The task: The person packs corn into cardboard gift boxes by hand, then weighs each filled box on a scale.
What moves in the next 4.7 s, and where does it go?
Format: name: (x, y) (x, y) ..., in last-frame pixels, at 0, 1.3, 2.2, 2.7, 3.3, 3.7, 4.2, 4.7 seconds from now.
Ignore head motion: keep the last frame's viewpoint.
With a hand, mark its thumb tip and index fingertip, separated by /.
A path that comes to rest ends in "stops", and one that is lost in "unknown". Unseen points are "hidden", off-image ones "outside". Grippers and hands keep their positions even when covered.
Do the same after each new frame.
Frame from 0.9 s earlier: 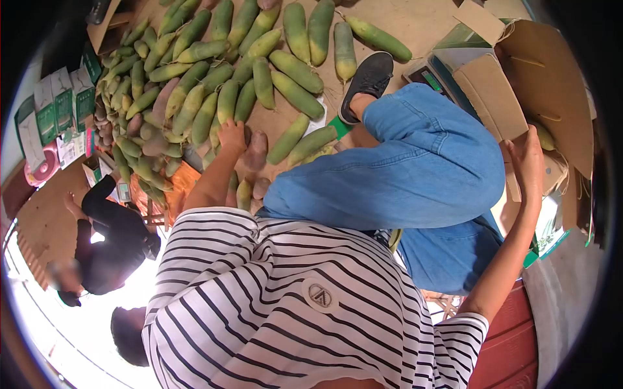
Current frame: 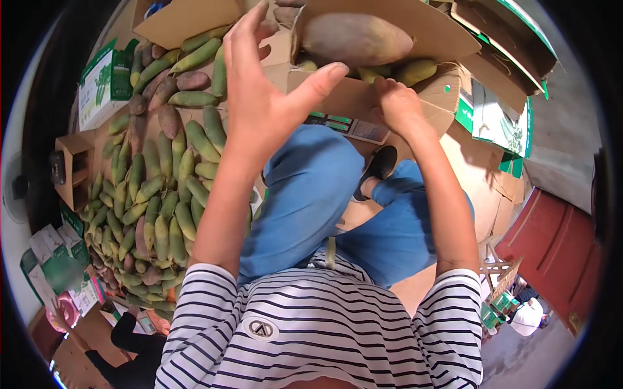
large purple radish: (356, 39) (357, 56) (357, 56) hidden hidden hidden hidden hidden
green and white gift box with produce: (375, 63) (378, 65) (423, 102) (450, 250) (423, 292) (428, 270) stops
left hand: (324, 63)/(266, 10) (378, 86)/(386, 79) (432, 130)/(433, 127) (471, 253)/(472, 254) (465, 165)/(467, 157) (443, 155)/(449, 151) (439, 151)/(443, 145) (445, 150)/(448, 145)
right hand: (377, 109)/(383, 88) (437, 18)/outside (489, 101)/(492, 103) (449, 282)/(445, 289) (443, 318)/(443, 325) (519, 101)/(511, 99) (478, 31)/(473, 32) (465, 27)/(462, 30)

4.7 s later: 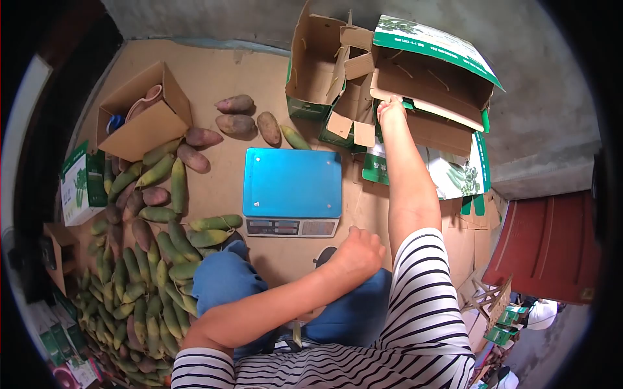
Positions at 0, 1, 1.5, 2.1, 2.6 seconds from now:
empty green and white gift box: (431, 73) (389, 127) (350, 140) (267, 174) (271, 182)
left hand: (365, 257)/(368, 252) (364, 233)/(369, 210) (388, 302)/(406, 302) (373, 257)/(361, 221) (385, 273)/(377, 237)
right hand: (391, 92)/(388, 98) (453, 155)/(443, 145) (379, 220)/(368, 205) (300, 224)/(290, 208) (277, 229)/(275, 193)

